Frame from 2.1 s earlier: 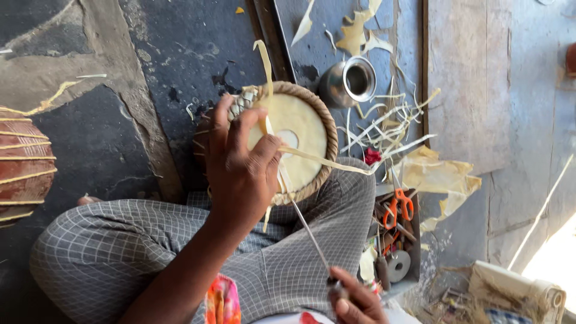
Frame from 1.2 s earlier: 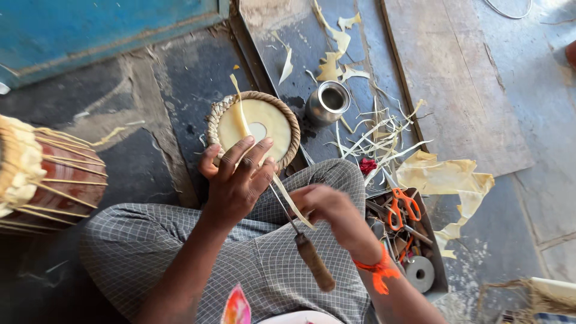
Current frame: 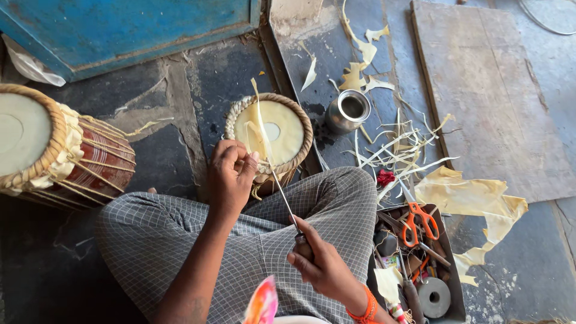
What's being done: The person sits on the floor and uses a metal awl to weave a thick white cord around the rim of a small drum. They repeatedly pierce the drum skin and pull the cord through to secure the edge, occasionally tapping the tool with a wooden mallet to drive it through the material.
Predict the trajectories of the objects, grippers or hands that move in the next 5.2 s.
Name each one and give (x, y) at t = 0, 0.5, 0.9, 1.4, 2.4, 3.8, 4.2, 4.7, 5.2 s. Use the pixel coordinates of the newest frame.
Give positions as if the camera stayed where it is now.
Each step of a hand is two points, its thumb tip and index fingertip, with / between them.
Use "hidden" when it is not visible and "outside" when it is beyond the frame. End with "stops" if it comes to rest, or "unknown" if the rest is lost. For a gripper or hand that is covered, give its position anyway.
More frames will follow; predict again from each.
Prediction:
small wooden drum: (268, 141) (268, 141) (268, 141) (269, 140) (272, 140) (275, 135) (268, 140) (254, 130) (254, 131)
metal awl with wooden handle: (298, 230) (298, 229) (297, 229) (298, 230) (323, 291) (324, 288) (344, 275) (334, 144) (344, 174)
white rawhide cord: (261, 126) (261, 127) (260, 127) (261, 126) (268, 136) (275, 128) (279, 132) (276, 127) (280, 124)
left hand: (257, 153)/(247, 160) (257, 153)/(249, 160) (255, 153)/(249, 160) (260, 156)/(252, 164) (274, 171)/(265, 165) (278, 149)/(270, 147) (276, 145)/(267, 142) (274, 138)/(264, 138) (276, 137)/(265, 136)
right hand: (289, 255)/(293, 213) (288, 253)/(289, 216) (287, 252)/(288, 216) (287, 251)/(288, 215) (311, 269)/(308, 249) (323, 254)/(326, 229) (392, 276)/(374, 256) (450, 118)/(405, 121) (408, 189)/(418, 161)

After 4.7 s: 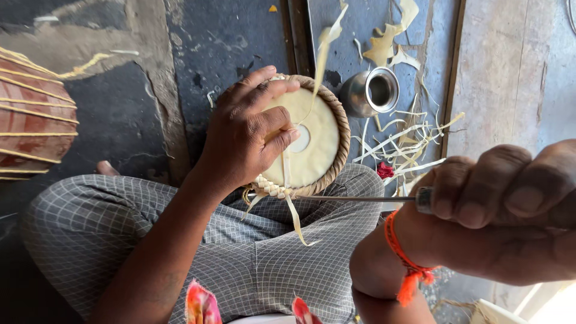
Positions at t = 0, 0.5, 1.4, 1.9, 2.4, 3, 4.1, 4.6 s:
small wooden drum: (286, 137) (286, 138) (290, 139) (292, 137) (296, 138) (301, 140) (289, 143) (314, 170)
metal awl with wooden handle: (409, 199) (402, 232) (402, 246) (404, 242) (336, 257) (305, 238) (307, 249) (317, 288)
white rawhide cord: (304, 117) (309, 114) (315, 113) (311, 113) (306, 117) (301, 121) (282, 128) (317, 224)
left hand: (298, 133)/(283, 129) (301, 131)/(285, 126) (304, 134)/(289, 128) (302, 135)/(285, 132) (306, 132)/(290, 127) (304, 134)/(289, 126) (292, 117)/(279, 114) (314, 209)/(326, 204)
right hand: outside/(543, 221) (491, 289)/(516, 257) (451, 295)/(414, 238) (444, 283)/(417, 233) (340, 290)/(347, 265) (320, 262)/(303, 230) (313, 269)/(305, 232) (327, 244)/(312, 237)

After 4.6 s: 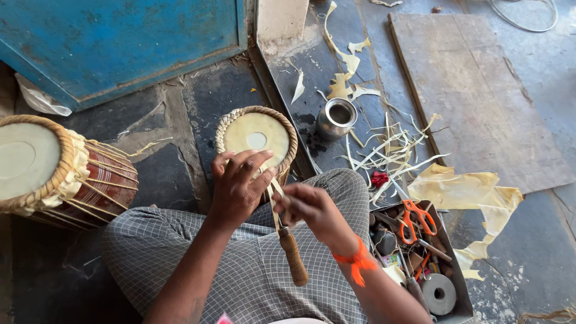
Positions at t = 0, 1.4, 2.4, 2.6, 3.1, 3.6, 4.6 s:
small wooden drum: (256, 148) (255, 146) (255, 145) (254, 144) (256, 136) (254, 142) (251, 146)
metal awl with wooden handle: (281, 229) (283, 219) (282, 220) (282, 222) (302, 224) (314, 289) (314, 289)
white rawhide cord: (275, 187) (256, 165) (255, 165) (256, 167) (265, 168) (269, 179) (273, 195)
left hand: (267, 176)/(272, 169) (244, 151)/(239, 158) (246, 151)/(237, 157) (254, 155)/(246, 160) (256, 165)/(252, 152) (254, 168)/(250, 163) (260, 186)/(257, 170)
right hand: (287, 201)/(278, 202) (288, 238)/(273, 218) (288, 236)/(271, 218) (283, 239)/(271, 218) (300, 240)/(296, 222) (294, 212)/(289, 208) (274, 194)/(271, 199)

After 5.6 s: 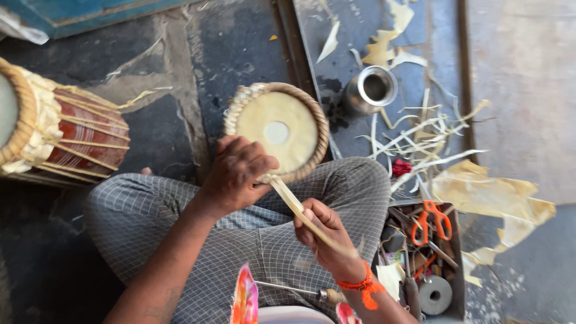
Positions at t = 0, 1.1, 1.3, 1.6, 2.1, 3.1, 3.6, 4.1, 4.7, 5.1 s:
small wooden drum: (275, 137) (249, 119) (251, 113) (251, 106) (247, 99) (237, 103) (232, 110) (232, 113) (232, 117) (248, 104)
metal awl with wooden handle: (315, 293) (316, 295) (345, 249) (319, 143) (297, 130) (287, 132) (284, 128) (273, 140) (268, 136) (273, 148)
white rawhide cord: (292, 202) (253, 39) (280, 26) (262, 25) (252, 18) outside outside outside (236, 11) outside
left hand: (273, 182)/(275, 167) (259, 65)/(246, 75) (269, 69)/(258, 70) (256, 55)/(250, 58) (263, 71)/(247, 51) (257, 67)/(231, 50) (245, 70)/(223, 54) (245, 74)/(222, 55) (252, 77)/(228, 65) (258, 66)/(253, 59)
right hand: (309, 210)/(303, 223) (344, 304)/(333, 290) (364, 278)/(352, 255) (330, 177)/(337, 144) (309, 167)/(318, 134) (311, 151)/(305, 134) (300, 149)/(298, 133) (288, 158)/(286, 138) (278, 153)/(278, 134) (268, 168)/(280, 140)

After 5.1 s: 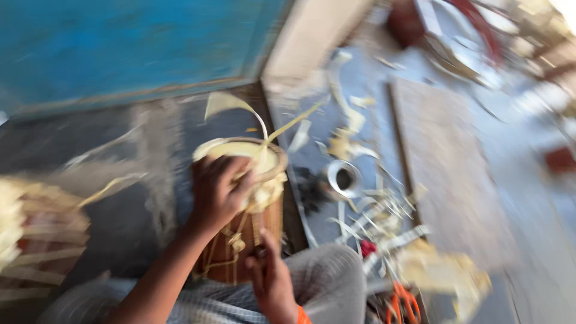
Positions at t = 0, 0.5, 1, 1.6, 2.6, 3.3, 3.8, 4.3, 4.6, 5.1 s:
small wooden drum: (241, 207) (254, 218) (248, 223) (242, 220) (249, 222) (241, 192) (255, 207) (241, 212) (241, 214) (245, 205)
metal awl with wooden handle: (259, 243) (273, 254) (273, 254) (273, 254) (273, 254) (232, 237) (282, 242) (284, 285) (284, 316) outside
white rawhide cord: (262, 124) (275, 160) (276, 145) (285, 132) (268, 144) (220, 162) (295, 135) (287, 136) (266, 145) (267, 138)
left hand: (252, 174)/(247, 167) (263, 202)/(266, 203) (260, 185)/(250, 185) (270, 196)/(261, 192) (265, 207)/(252, 205) (243, 183)/(230, 186) (272, 182)/(264, 181) (266, 172)/(255, 171) (253, 188)/(250, 179) (263, 193)/(255, 180)
right hand: (251, 261)/(263, 232) (280, 226)/(268, 231) (304, 251)/(299, 245) (287, 214)/(292, 186) (277, 209)/(278, 195) (238, 254)/(226, 244) (276, 272)/(273, 253) (279, 318)/(280, 306) outside (269, 218)/(286, 221)

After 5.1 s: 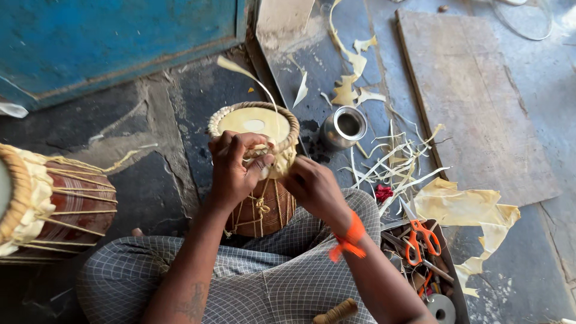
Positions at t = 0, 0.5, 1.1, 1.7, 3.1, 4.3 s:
metal awl with wooden handle: (317, 319) (317, 319) outside (371, 158) (354, 160) (384, 202)
white rawhide cord: (270, 99) (267, 81) (258, 121) (261, 111) (273, 120) (267, 151)
left hand: (273, 155)/(262, 143) (275, 153)/(268, 146) (261, 177)/(249, 173) (288, 203)/(284, 198) (283, 199)/(283, 193) (287, 213)/(274, 198)
right hand: (282, 179)/(299, 180) (280, 165)/(284, 158) (345, 321)/(332, 304) (481, 118)/(448, 113) (455, 86)/(455, 72) (442, 229)/(397, 196)

